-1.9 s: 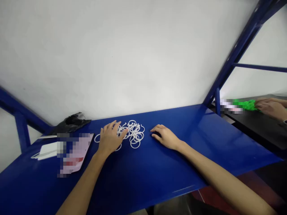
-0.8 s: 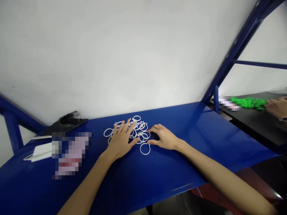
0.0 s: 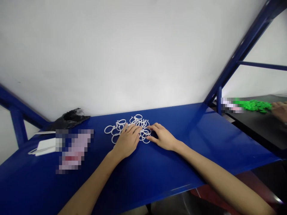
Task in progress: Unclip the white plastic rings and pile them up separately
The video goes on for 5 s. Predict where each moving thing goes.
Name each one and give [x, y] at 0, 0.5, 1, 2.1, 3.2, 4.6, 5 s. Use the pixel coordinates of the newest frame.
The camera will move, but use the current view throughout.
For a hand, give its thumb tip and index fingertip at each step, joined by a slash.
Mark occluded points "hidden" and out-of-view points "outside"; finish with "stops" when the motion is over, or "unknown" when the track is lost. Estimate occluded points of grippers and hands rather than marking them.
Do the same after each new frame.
white plastic ring: [146, 139] [147, 141] [147, 141] [150, 140] [171, 124] stops
left hand: [139, 135]/[144, 128] [137, 134]/[142, 128] [148, 145]/[150, 137] [147, 137]/[142, 139] [144, 139]/[147, 135] [143, 138]/[143, 142] [140, 135]/[139, 139]
right hand: [147, 138]/[146, 128] [150, 139]/[149, 133] [153, 139]/[153, 138] [151, 136]/[146, 135] [173, 122]/[170, 123] [149, 138]/[148, 138] [147, 149]/[149, 142]

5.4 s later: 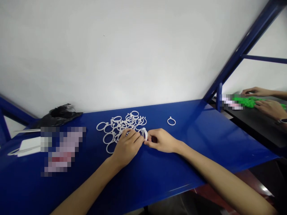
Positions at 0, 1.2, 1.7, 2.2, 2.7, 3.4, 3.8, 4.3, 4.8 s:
white plastic ring: [145, 134] [144, 135] [148, 138] [145, 146] [160, 124] [173, 118] stops
white plastic ring: hidden hidden hidden hidden [142, 137] [145, 133] [147, 139] [146, 143] [146, 146]
left hand: [142, 138]/[140, 143] [142, 137]/[142, 134] [142, 137]/[143, 133] [138, 135]/[136, 142] [144, 141]/[143, 136] [143, 139]/[143, 139] [143, 138]/[142, 130] [140, 135]/[138, 136] [140, 137]/[139, 140]
right hand: [145, 143]/[151, 143] [150, 129]/[144, 128] [148, 133]/[144, 132] [146, 141]/[143, 143] [160, 119]/[156, 119] [150, 129]/[148, 127] [148, 133]/[145, 133] [146, 138]/[144, 139] [147, 141]/[145, 144]

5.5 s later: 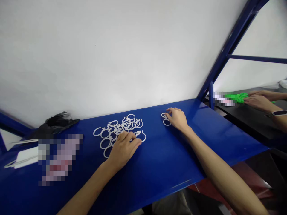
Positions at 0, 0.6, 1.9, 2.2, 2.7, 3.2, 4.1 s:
white plastic ring: [140, 137] [142, 136] [143, 138] [165, 110] [167, 113] stops
left hand: [139, 141]/[140, 142] [143, 146]/[143, 143] [138, 139]/[136, 138] [141, 145]/[142, 138] [140, 144]/[141, 144] [138, 141]/[140, 139] [136, 138]/[135, 140]
right hand: [167, 113]/[167, 111] [143, 134]/[140, 132] [144, 134]/[141, 134] [167, 109]/[166, 108] [169, 110]/[167, 112] [145, 130]/[145, 129] [143, 136]/[139, 135]

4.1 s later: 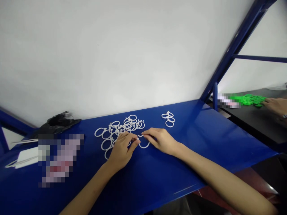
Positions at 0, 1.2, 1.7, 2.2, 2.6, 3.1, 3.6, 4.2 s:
white plastic ring: [144, 142] [167, 119] [163, 120] stops
white plastic ring: [141, 125] [141, 125] [141, 125] [145, 130] [143, 137] [140, 143] [143, 141] [144, 147]
left hand: [138, 139]/[137, 141] [139, 142]/[139, 140] [139, 143]/[139, 141] [139, 143]/[139, 141] [134, 138]/[138, 130] [134, 140]/[141, 136] [136, 139]/[141, 136] [134, 139]/[137, 138]
right hand: [145, 137]/[141, 136] [170, 116]/[169, 116] [162, 117]/[161, 116] [146, 134]/[146, 131] [145, 143]/[146, 142] [143, 150]/[143, 148] [144, 138]/[141, 137] [143, 143]/[142, 144]

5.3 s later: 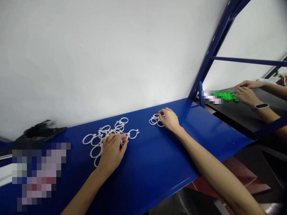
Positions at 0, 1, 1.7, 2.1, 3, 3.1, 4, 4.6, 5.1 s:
white plastic ring: [123, 140] [135, 146] [136, 151] [138, 146] [152, 121] [152, 120] hidden hidden hidden
white plastic ring: [133, 134] [133, 134] [133, 134] [133, 134] [127, 138] [126, 138] [129, 145] [138, 134] [155, 114]
left hand: [126, 140]/[126, 139] [131, 142]/[131, 140] [132, 143]/[129, 144] [134, 144]/[132, 141] [131, 143]/[131, 143] [130, 142]/[130, 143] [131, 142]/[131, 143] [128, 142]/[127, 137] [124, 142]/[128, 140]
right hand: [160, 114]/[159, 114] [136, 141]/[132, 139] [135, 146]/[133, 148] [137, 141]/[134, 143] [150, 118]/[151, 121] [140, 132]/[145, 135] [135, 143]/[130, 142] [144, 129]/[138, 130] [157, 111]/[156, 112]

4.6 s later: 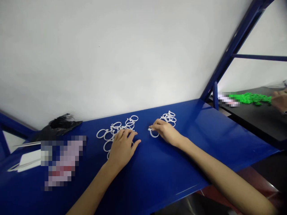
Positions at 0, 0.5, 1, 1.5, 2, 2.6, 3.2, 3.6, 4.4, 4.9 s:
white plastic ring: [154, 133] [167, 114] [165, 116] hidden hidden hidden hidden hidden hidden hidden
white plastic ring: hidden [132, 135] [139, 140] [139, 136] [146, 142] [148, 152] [141, 136] [149, 128] [167, 113] [165, 112]
left hand: [138, 140]/[137, 134] [134, 139]/[138, 137] [140, 143]/[142, 139] [140, 140]/[141, 137] [143, 142]/[145, 133] [143, 142]/[143, 147] [138, 137]/[136, 141] [140, 139]/[140, 139] [142, 141]/[143, 143] [143, 144]/[144, 145]
right hand: [154, 128]/[149, 129] [168, 111]/[166, 112] [165, 110]/[162, 112] [148, 132]/[147, 133] [147, 139]/[146, 141] [148, 147]/[145, 149] [143, 146]/[141, 137] [153, 132]/[150, 132] [168, 111]/[165, 112] [137, 122]/[136, 121]

